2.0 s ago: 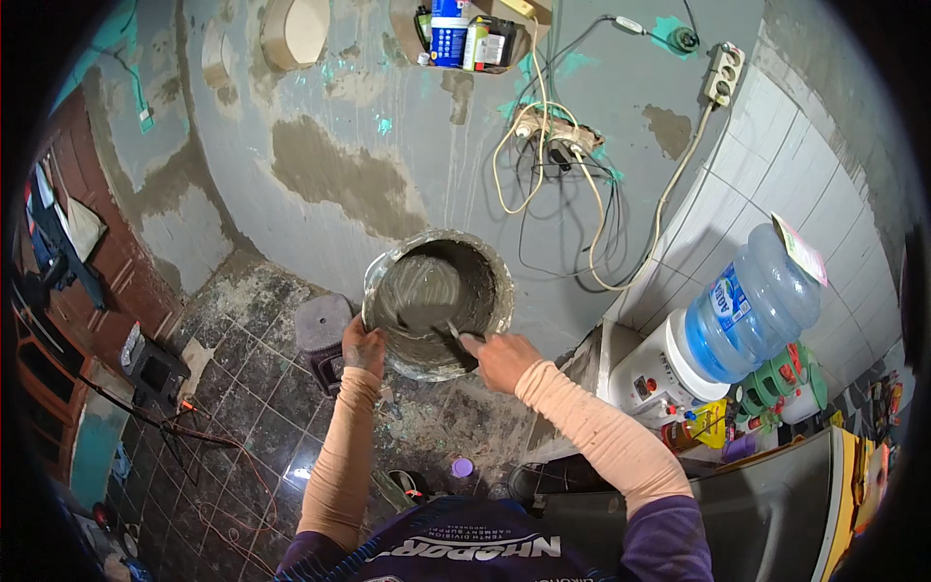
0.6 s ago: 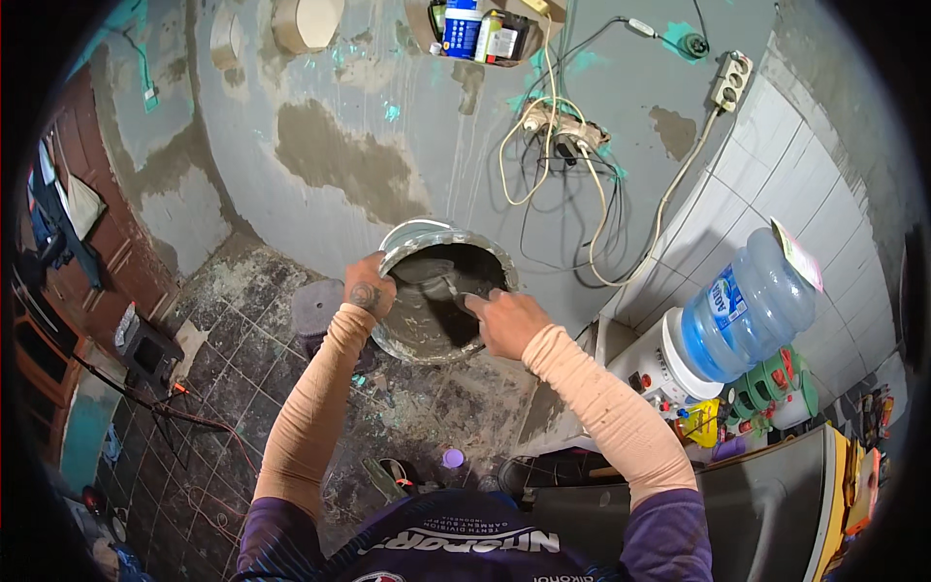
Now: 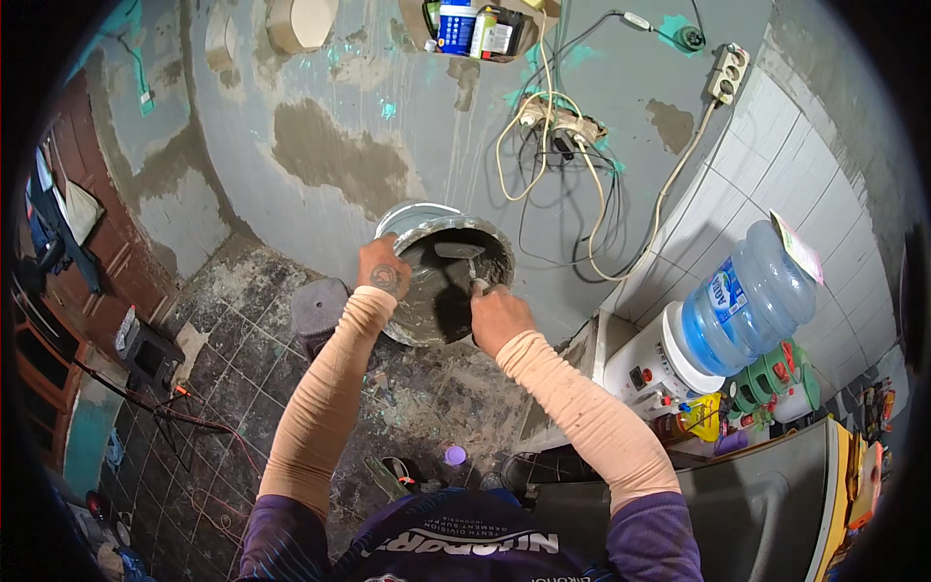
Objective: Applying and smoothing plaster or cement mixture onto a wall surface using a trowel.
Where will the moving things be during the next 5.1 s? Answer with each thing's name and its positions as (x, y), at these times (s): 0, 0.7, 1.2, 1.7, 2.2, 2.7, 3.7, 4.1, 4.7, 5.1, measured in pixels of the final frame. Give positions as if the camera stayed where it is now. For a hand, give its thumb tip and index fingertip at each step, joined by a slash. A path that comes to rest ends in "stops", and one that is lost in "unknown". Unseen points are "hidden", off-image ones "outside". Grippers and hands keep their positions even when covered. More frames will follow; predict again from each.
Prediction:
gray cement bucket: (444, 278) (446, 265) (423, 276) (401, 280) (419, 275) (401, 283) (405, 271) (396, 283) (409, 290) (406, 298)
wooden-handled pointed trowel: (468, 265) (441, 280) (419, 313) (456, 297) (425, 338) (418, 303) (404, 335) (410, 291) (413, 328) (404, 287)
left hand: (399, 260)/(397, 245) (396, 250)/(394, 231) (368, 285)/(366, 261) (348, 297)/(340, 271) (369, 300)/(364, 268) (346, 311)/(341, 288) (345, 305)/(340, 279) (341, 315)/(338, 292) (352, 322)/(352, 305) (362, 338)/(361, 324)
right hand: (484, 308)/(488, 294) (453, 310)/(463, 298) (423, 307)/(414, 302) (487, 319)/(475, 312) (429, 340)/(428, 331) (455, 327)/(428, 324) (425, 339)/(412, 335) (450, 312)/(420, 306) (428, 336)/(419, 332) (427, 302)/(408, 301)

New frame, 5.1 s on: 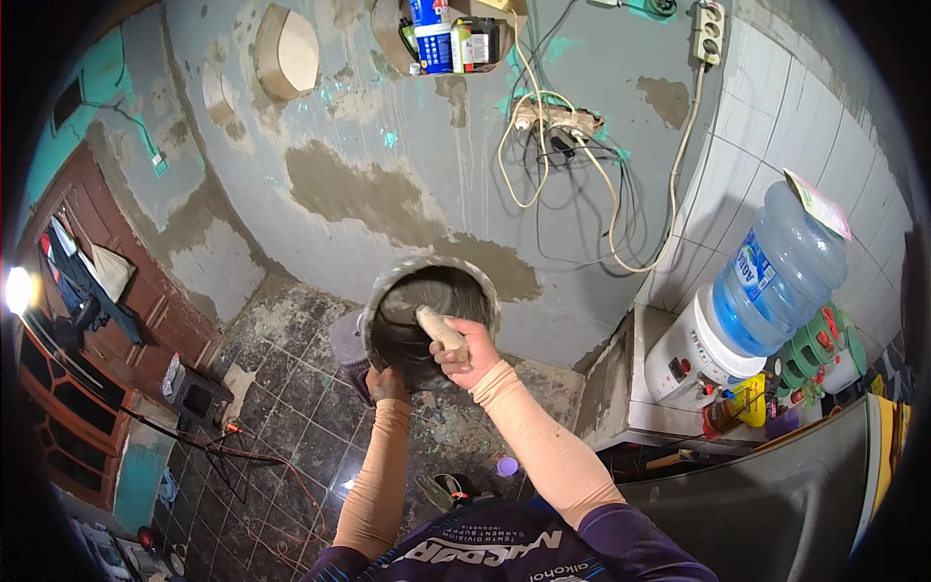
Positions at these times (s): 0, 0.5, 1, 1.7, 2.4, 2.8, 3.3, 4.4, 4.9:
gray cement bucket: (431, 320) (412, 297) (429, 309) (430, 310) (405, 321) (399, 325) (423, 323) (425, 309) (418, 354)
wooden-handled pointed trowel: (420, 311) (457, 313) (446, 320) (431, 317) (441, 339) (434, 345) (418, 342) (412, 321) (455, 365)
left hand: (393, 363)/(390, 350) (399, 354)/(398, 354) (399, 352)/(393, 340) (383, 344)/(384, 331) (357, 314)/(352, 311) (369, 291)/(361, 290) (380, 309)/(371, 304) (373, 309)/(365, 301) (378, 375)/(376, 373)
right hand: (444, 323)/(427, 324) (495, 346)/(470, 338) (465, 335)/(456, 331) (430, 335)/(433, 326) (479, 356)/(462, 345) (463, 352)/(451, 348) (423, 347)/(422, 347) (412, 333)/(410, 330) (492, 398)/(474, 393)

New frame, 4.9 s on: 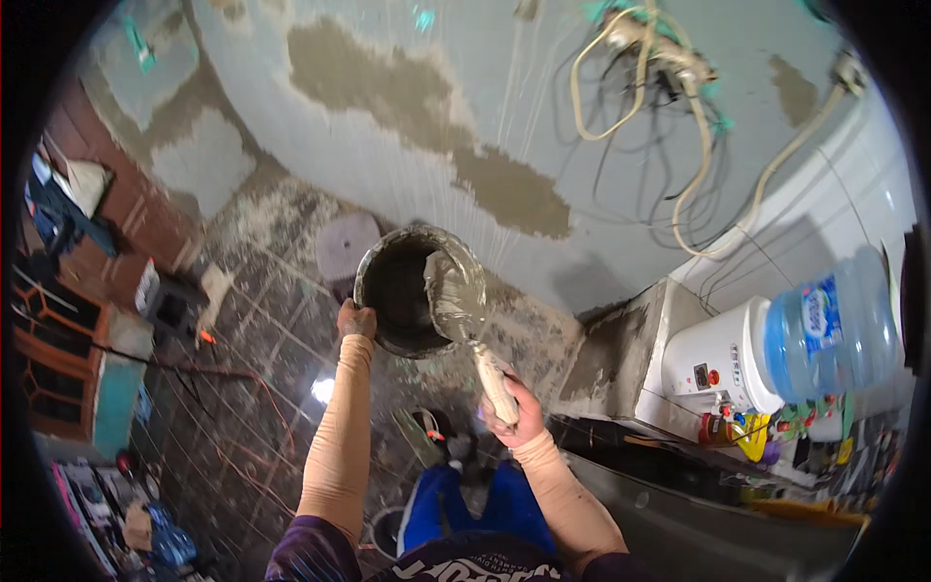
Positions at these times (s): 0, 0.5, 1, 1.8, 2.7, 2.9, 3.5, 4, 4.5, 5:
gray cement bucket: (417, 291) (445, 380) (453, 398) stops
wooden-handled pointed trowel: (467, 329) (506, 398) (503, 413) (493, 419) (513, 380) (560, 343) (629, 326) (649, 350) (702, 366) (703, 436)
green rectangular plastering float: (416, 436) (416, 436) (416, 436) (417, 440) (447, 396) (482, 374) (520, 442) (483, 356) (460, 376) (495, 384)
left hand: (365, 310)/(363, 307) (421, 407)/(419, 402) (425, 431)/(421, 431) (420, 458)/(417, 455) (414, 409)/(438, 400) (434, 381)/(469, 372) (417, 390)/(528, 361) (339, 339)/(471, 312) (338, 367)/(414, 340) (430, 406)/(464, 394)
right hand: (508, 382)/(485, 369) (535, 427)/(520, 423) (531, 434)/(517, 431) (520, 435)/(506, 435) (543, 430)/(530, 408) (574, 421)/(575, 385) (639, 435)/(662, 398) (655, 450)/(679, 416) (676, 473)/(679, 423) (676, 495)/(683, 471)

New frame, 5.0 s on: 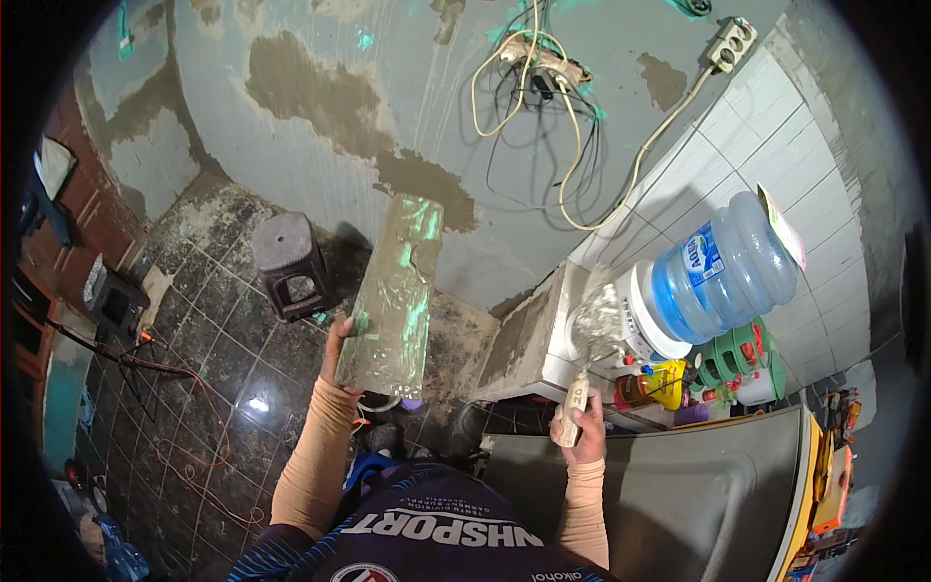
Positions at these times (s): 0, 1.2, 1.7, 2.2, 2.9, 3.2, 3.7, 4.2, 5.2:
wooden-handled pointed trowel: (591, 352) (486, 328) (497, 287) (540, 201) (492, 295) (483, 338) (495, 334) (499, 328) (503, 322)
green rectangular plastering float: (394, 295) (432, 270) (430, 265) (422, 258) (378, 348) (401, 360) (438, 350) (432, 338) (424, 335)
left hand: (344, 318)/(372, 313) (386, 288)/(408, 293) (373, 288)/(404, 283) (358, 276)/(405, 256) (359, 363)/(368, 363) (387, 372)/(393, 371) (425, 363)/(434, 362) (420, 348)/(431, 347) (416, 346)/(426, 345)
right hand: (578, 410)/(580, 389) (509, 388)/(516, 357) (529, 347)/(532, 315) (567, 264)/(570, 231) (488, 329)/(500, 318) (477, 362)/(489, 358) (487, 348)/(498, 349) (495, 337)/(502, 337) (505, 326)/(507, 326)

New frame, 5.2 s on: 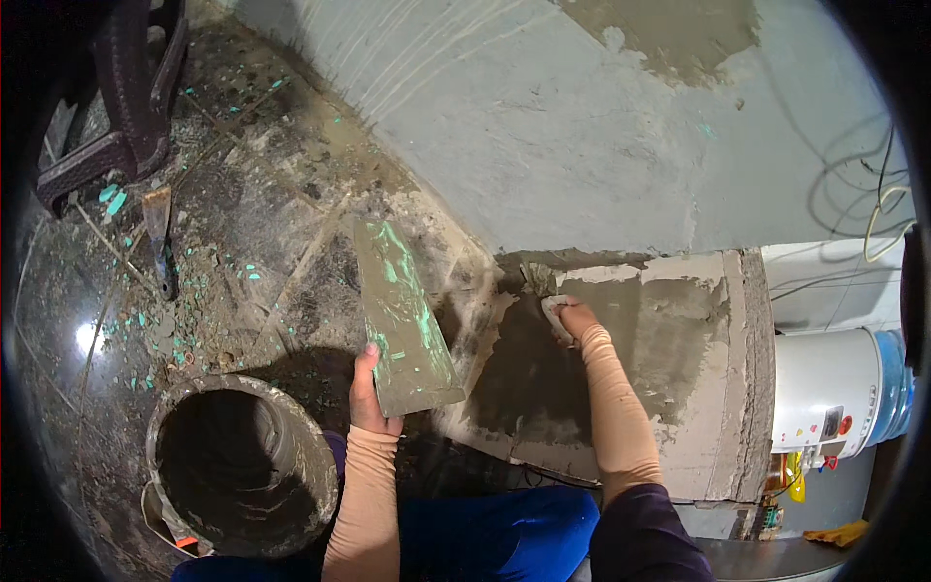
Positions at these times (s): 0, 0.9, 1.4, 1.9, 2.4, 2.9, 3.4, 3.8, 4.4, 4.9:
wooden-handled pointed trowel: (547, 294) (546, 266) (532, 271) (529, 270) (543, 274) (521, 274) (536, 267) (524, 269) (535, 269) (538, 268)
green rectangular plastering float: (404, 317) (401, 319) (443, 342) (434, 343) (434, 348) (426, 351) (426, 345) (424, 342) stops
left hand: (368, 348)/(391, 336) (375, 351)/(390, 336) (419, 372)/(425, 356) (413, 373)/(419, 359) (412, 376)/(420, 365) (403, 380)/(406, 369) (406, 374)/(406, 363) (403, 371)/(404, 357) (407, 371)/(409, 360) (401, 366)/(405, 355)
right hand: (554, 305)/(552, 303) (562, 267)/(567, 266) (545, 274)/(549, 266) (546, 271)/(549, 263) (558, 277)/(559, 267) (535, 266)/(542, 257) (553, 264)/(562, 262) (540, 271)/(545, 264) (558, 273)/(558, 269) (560, 272)/(567, 266)

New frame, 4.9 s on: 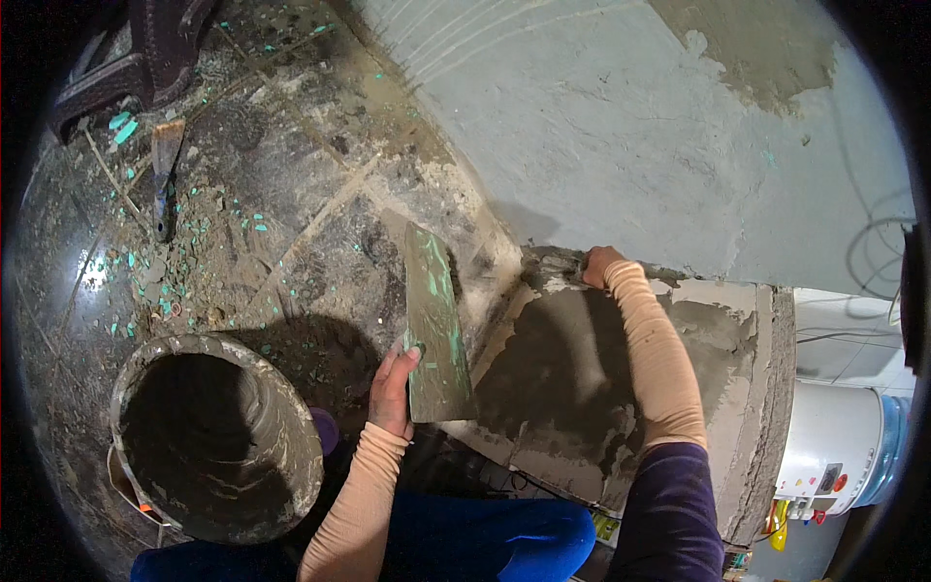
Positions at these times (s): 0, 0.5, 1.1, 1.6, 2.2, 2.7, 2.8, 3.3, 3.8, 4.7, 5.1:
wooden-handled pointed trowel: (567, 268) (561, 270) (526, 252) (553, 257) (565, 258) (547, 258) (559, 259) (561, 270) (562, 266) (506, 294) (510, 293)
right hand: (590, 275)/(597, 271) (586, 277)/(576, 267) (532, 247)/(531, 237) (565, 255)/(570, 245) (589, 256)/(591, 248) (564, 263)/(567, 250) (579, 258)/(585, 251) (582, 272)/(586, 262) (599, 270)/(597, 265) (496, 311)/(497, 305) (507, 307)/(508, 301)

